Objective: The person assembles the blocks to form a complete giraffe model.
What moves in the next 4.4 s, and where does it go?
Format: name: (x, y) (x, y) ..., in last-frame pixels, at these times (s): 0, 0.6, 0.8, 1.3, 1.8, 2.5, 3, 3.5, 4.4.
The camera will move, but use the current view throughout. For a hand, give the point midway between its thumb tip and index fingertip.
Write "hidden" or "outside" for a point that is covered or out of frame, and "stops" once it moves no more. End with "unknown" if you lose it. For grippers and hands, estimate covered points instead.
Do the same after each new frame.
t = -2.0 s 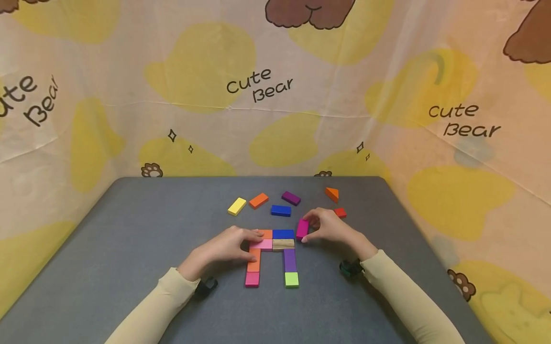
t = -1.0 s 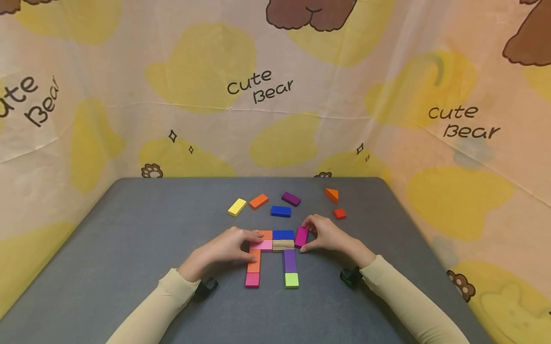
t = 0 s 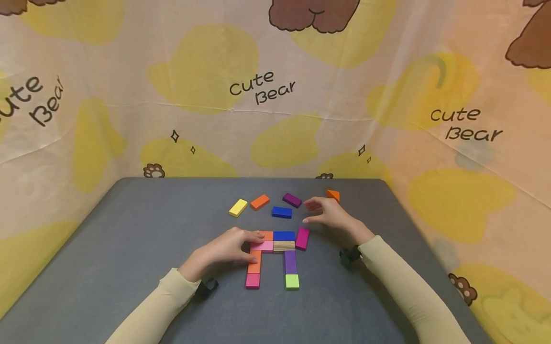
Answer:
right hand: (301, 214) (295, 198) (293, 199) (293, 202) (300, 205) (301, 209) (296, 204) stops

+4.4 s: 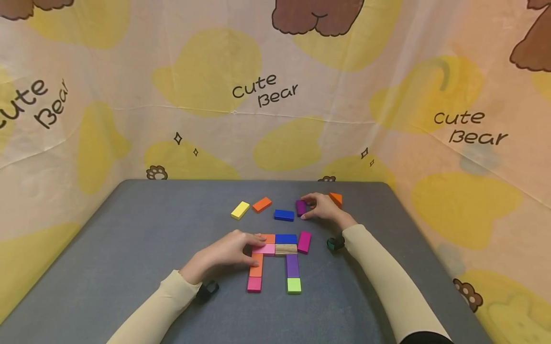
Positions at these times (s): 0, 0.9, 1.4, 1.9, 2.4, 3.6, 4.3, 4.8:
dark purple rectangular block: (301, 207) (306, 210) (310, 217) (309, 221) stops
right hand: (298, 208) (304, 212) (306, 218) (306, 223) (306, 224) (306, 223) (306, 223) (305, 217)

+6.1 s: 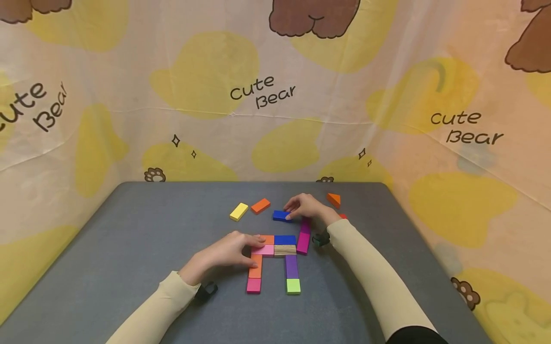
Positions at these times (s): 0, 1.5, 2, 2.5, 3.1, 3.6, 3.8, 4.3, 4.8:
blue rectangular block: (282, 216) (286, 210) (285, 210) (287, 209) (302, 206) (309, 208) stops
right hand: (282, 214) (284, 207) (282, 211) (284, 209) (298, 207) (305, 208) stops

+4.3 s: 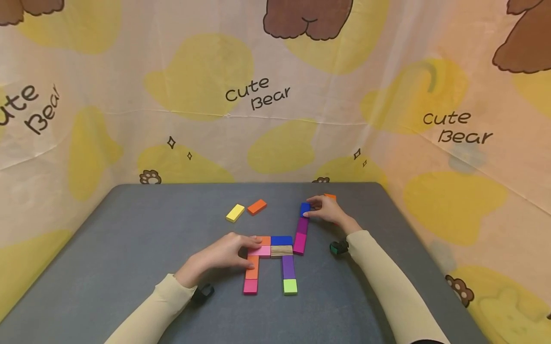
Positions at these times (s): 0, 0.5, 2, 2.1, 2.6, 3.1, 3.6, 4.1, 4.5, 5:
orange rectangular block: (257, 206) (257, 206) (257, 206) (257, 206) (257, 206) (257, 206) (256, 207) (256, 207) (265, 209) (274, 213)
right hand: (302, 208) (303, 209) (297, 199) (293, 197) (272, 196) (261, 201) (256, 203) (256, 203) (262, 205) (270, 209)

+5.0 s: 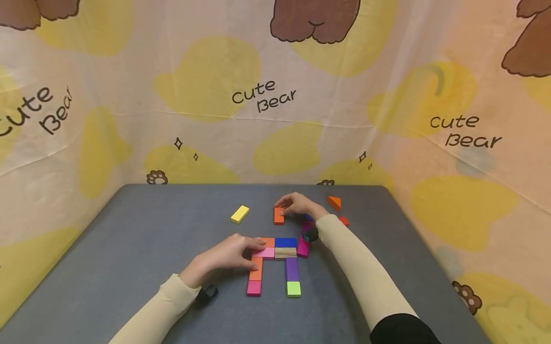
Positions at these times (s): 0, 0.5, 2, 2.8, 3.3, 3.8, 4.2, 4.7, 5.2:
orange rectangular block: (279, 215) (279, 216) (306, 195) (309, 199) stops
right hand: (274, 211) (276, 211) (304, 193) (308, 197) (308, 196) (307, 197) (308, 197) (308, 197) (323, 202)

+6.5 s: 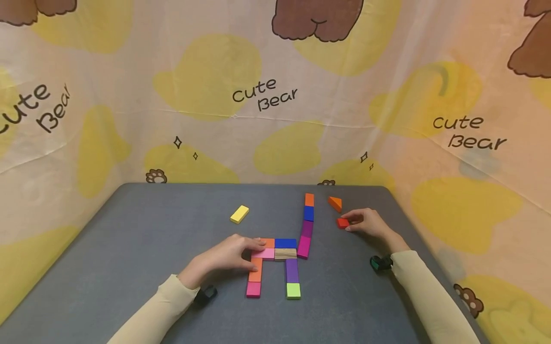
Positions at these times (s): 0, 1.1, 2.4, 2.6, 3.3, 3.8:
small red square block: (343, 223) (321, 190) (311, 190) stops
right hand: (341, 225) (320, 191) (311, 190) (312, 190) (313, 192) (312, 186)

